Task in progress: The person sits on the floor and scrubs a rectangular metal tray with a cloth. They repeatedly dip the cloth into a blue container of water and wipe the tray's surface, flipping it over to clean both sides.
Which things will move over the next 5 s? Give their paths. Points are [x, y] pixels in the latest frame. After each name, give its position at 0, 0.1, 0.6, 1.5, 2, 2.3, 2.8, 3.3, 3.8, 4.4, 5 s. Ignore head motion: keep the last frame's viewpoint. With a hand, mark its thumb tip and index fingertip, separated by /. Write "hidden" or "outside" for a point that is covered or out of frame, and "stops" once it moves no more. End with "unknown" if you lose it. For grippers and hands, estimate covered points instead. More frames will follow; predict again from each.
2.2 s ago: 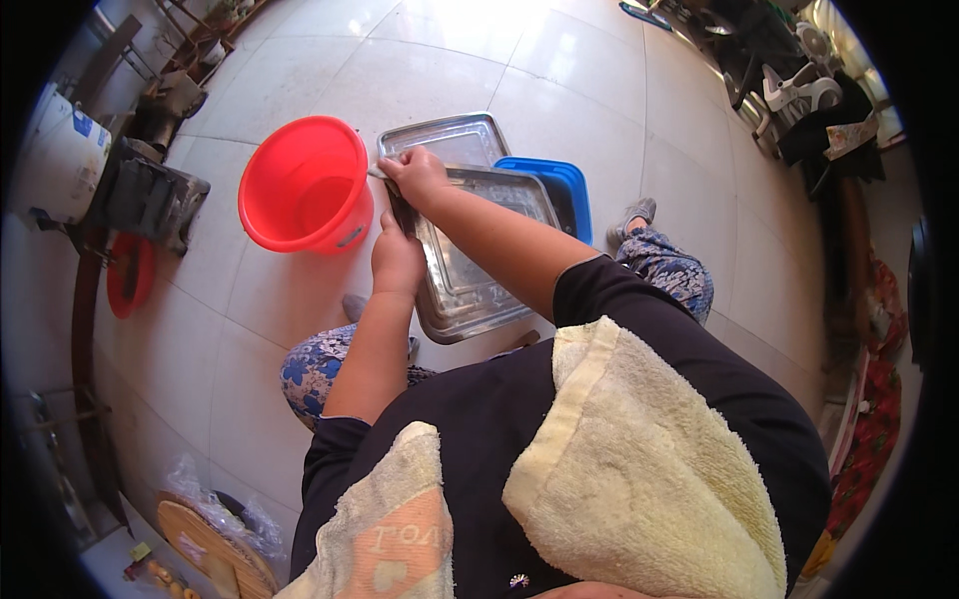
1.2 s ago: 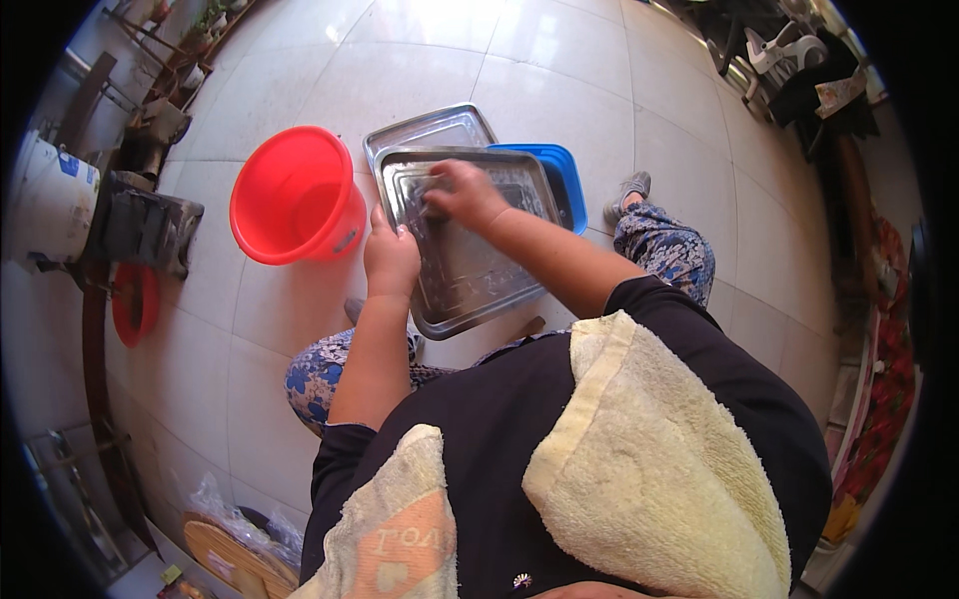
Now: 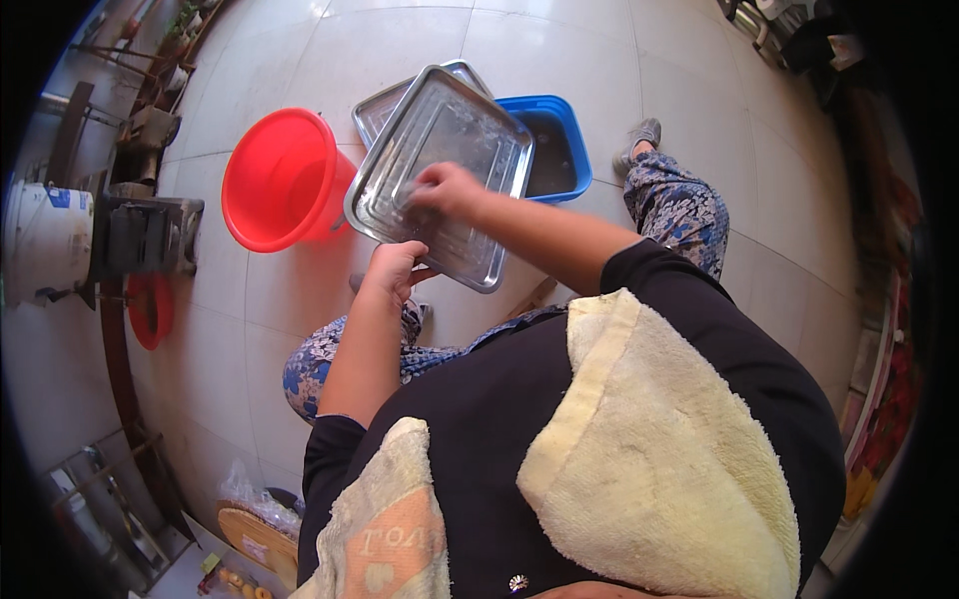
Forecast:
rectangular metal tray: [444, 174] [448, 173] [456, 171] [456, 173] [456, 175] [456, 172] [449, 167] [452, 173] [454, 173] [465, 172] [468, 167]
small grey scrubbing cloth: [411, 196] [385, 224] [390, 189] [386, 181] [396, 168] [399, 154] [386, 201] [440, 164] [430, 140] [423, 125] [386, 170]
left hand: [427, 243]/[429, 235] [429, 241]/[428, 231] [434, 235]/[425, 219] [433, 220]/[419, 202] [426, 224]/[411, 205] [422, 223]/[410, 205] [420, 223]/[403, 202] [422, 231]/[415, 217] [336, 161]/[347, 177] [355, 137]/[366, 152] [355, 132]/[373, 151]
right hand: [421, 203]/[423, 191] [392, 223]/[395, 209] [381, 186]/[393, 179] [378, 186]/[397, 176] [384, 172]/[403, 166] [376, 163]/[395, 159] [381, 200]/[398, 185] [427, 169]/[442, 160] [435, 135]/[447, 124] [420, 129]/[427, 125] [384, 170]/[384, 166]

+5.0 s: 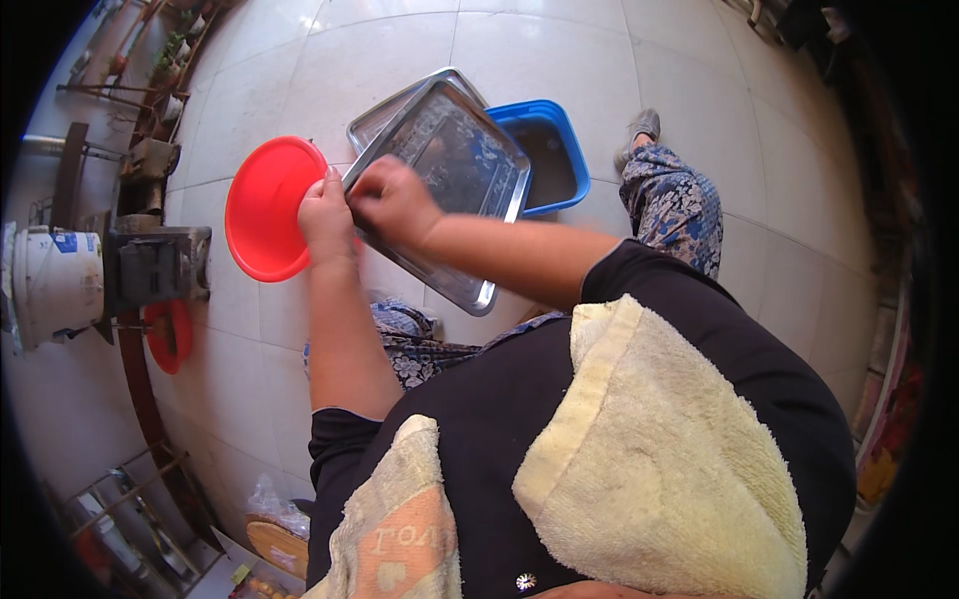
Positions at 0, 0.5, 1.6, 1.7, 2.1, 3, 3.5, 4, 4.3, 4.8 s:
rectangular metal tray: [442, 187] [440, 188] [441, 188] [440, 187] [442, 185] [433, 180] [444, 184] [437, 189] [438, 192] [463, 210]
small grey scrubbing cloth: [361, 201] [368, 172] [378, 187] [363, 209] [362, 232] [497, 199] [468, 256] [490, 204] [508, 173] [467, 145]
left hand: [329, 166]/[349, 182] [328, 169]/[345, 180] [328, 172]/[346, 177] [327, 174]/[344, 179] [340, 175]/[344, 203] [343, 159]/[334, 194] [347, 163]/[341, 198] [365, 202]/[358, 216] [376, 223]/[368, 212] [403, 219]/[402, 199]
right hand: [359, 201]/[359, 197] [369, 173]/[373, 172] [377, 199]/[366, 190] [369, 214]/[357, 206] [382, 223]/[369, 220] [506, 204]/[494, 207] [493, 254]/[475, 262] [487, 233]/[468, 208] [495, 191]/[479, 172] [465, 156]/[454, 142]

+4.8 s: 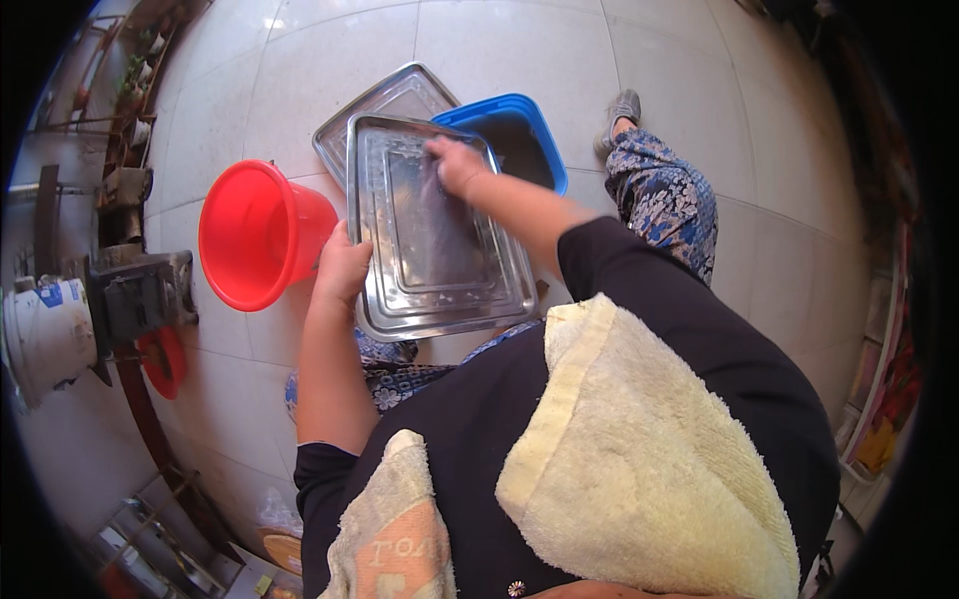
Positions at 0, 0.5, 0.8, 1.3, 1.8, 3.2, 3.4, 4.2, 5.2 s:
rectangular metal tray: [435, 225] [432, 230] [432, 227] [426, 227] [426, 226] [407, 202] [409, 199] [405, 207] [404, 243]
small grey scrubbing cloth: [435, 151] [417, 201] [446, 171] [461, 215] [495, 242] [469, 152] [491, 209] [461, 147] [512, 180]
left hand: [372, 241]/[369, 218] [370, 246]/[367, 224] [368, 245]/[363, 220] [366, 246]/[362, 222] [365, 248]/[362, 229] [345, 234]/[324, 224] [348, 233]/[326, 223] [347, 241]/[325, 231] [329, 263]/[316, 247]
right hand: [433, 163]/[421, 149] [431, 212]/[412, 198] [441, 194]/[429, 184] [478, 229]/[456, 206] [511, 266]/[479, 244] [477, 193]/[457, 172] [498, 248]/[481, 227] [469, 196]/[444, 167] [511, 191]/[509, 184]

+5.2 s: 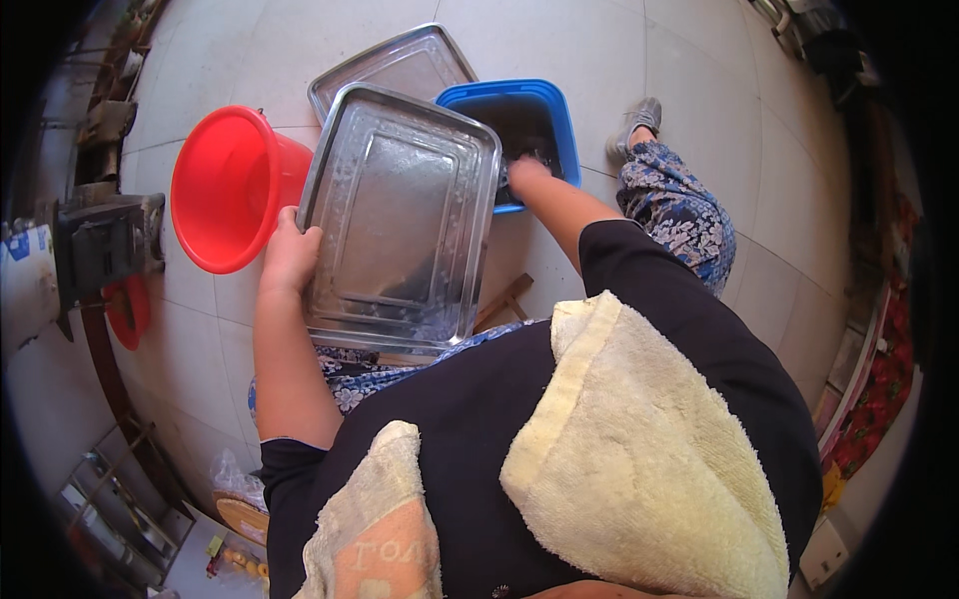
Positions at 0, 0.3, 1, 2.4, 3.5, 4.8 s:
rectangular metal tray: [399, 219] [412, 209] [422, 211] [442, 216] [436, 217] [434, 218]
small grey scrubbing cloth: [523, 165] [528, 132] [412, 124] [402, 171] [402, 186] [438, 147]
left hand: [310, 231]/[298, 209] [323, 220]/[316, 193] [331, 182]/[331, 182] [354, 205]/[349, 198] [350, 211]/[345, 200] [359, 205]/[355, 187]
right hand: [520, 177]/[519, 168] [529, 128]/[531, 122] [414, 128]/[410, 121] [412, 186]/[394, 162] [419, 211]/[394, 184] [444, 138]/[446, 127]

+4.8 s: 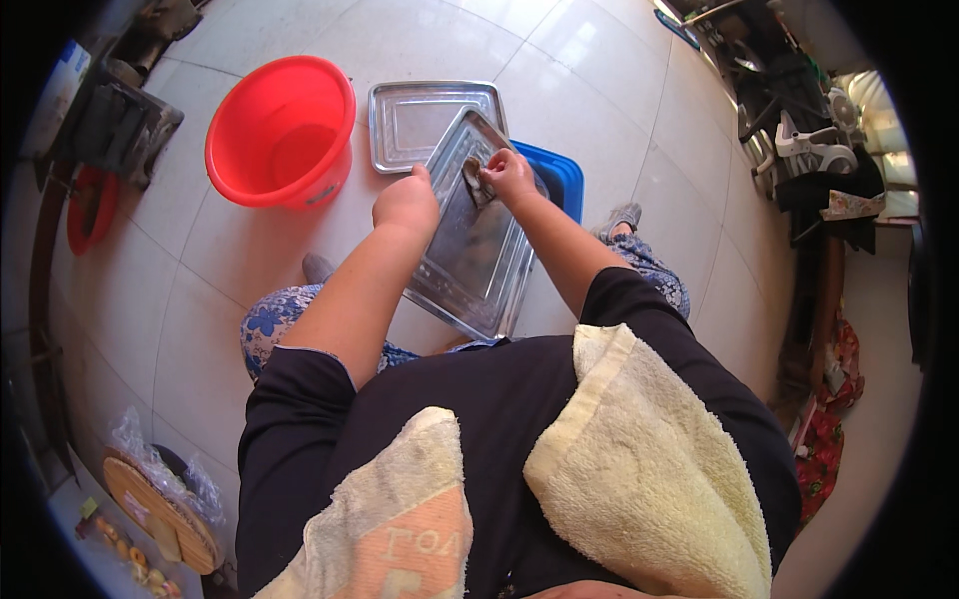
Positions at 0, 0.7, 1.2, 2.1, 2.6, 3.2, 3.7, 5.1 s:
small grey scrubbing cloth: [477, 180] [474, 162] [474, 158] [462, 150] [447, 202] [459, 118] [463, 124] [534, 181]
left hand: [417, 191]/[413, 178] [417, 189]/[413, 186] [418, 195]/[413, 186] [421, 213]/[414, 188] [424, 207]/[415, 201] [422, 218]/[417, 209] [420, 219]/[414, 209] [418, 223]/[404, 214]
right hand: [485, 175]/[489, 167] [474, 164]/[466, 152] [467, 151]/[462, 156] [463, 165]/[456, 141] [429, 199]/[437, 180] [458, 113]/[463, 112] [466, 120]/[470, 121] [534, 184]/[532, 181]

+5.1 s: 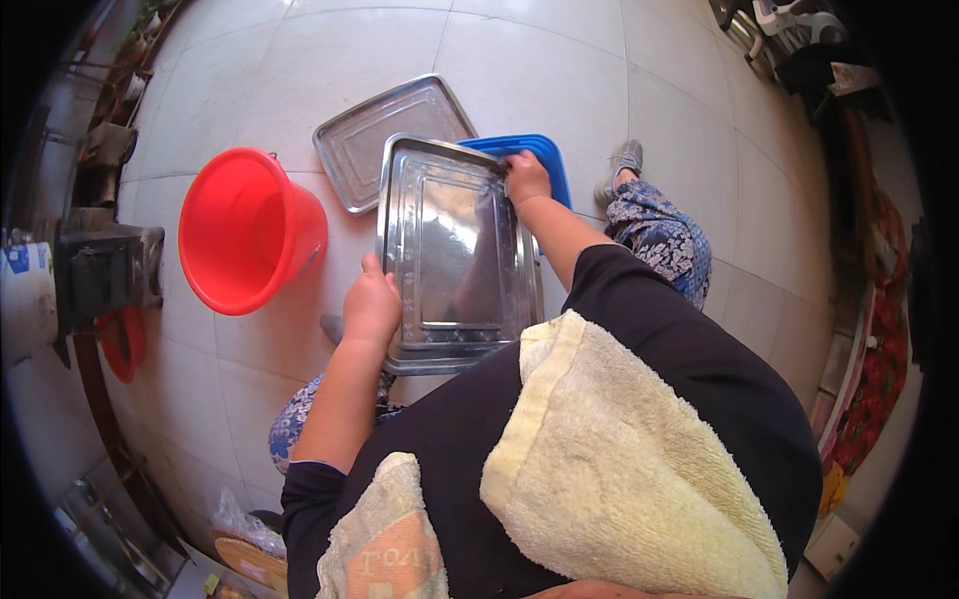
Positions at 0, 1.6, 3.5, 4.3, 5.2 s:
rectangular metal tray: [456, 252] [423, 264] [437, 255] [444, 259] [450, 252]
small grey scrubbing cloth: [506, 163] [395, 203] [356, 297] [357, 321] [363, 319]
left hand: [390, 275]/[373, 271] [345, 235]/[345, 231] [349, 226]/[345, 230] [362, 232]/[355, 233] [366, 223]/[360, 222]
right hand: [507, 166]/[505, 164] [401, 208]/[392, 203] [377, 311]/[361, 310] [374, 341]/[362, 342] [365, 346]/[371, 328]

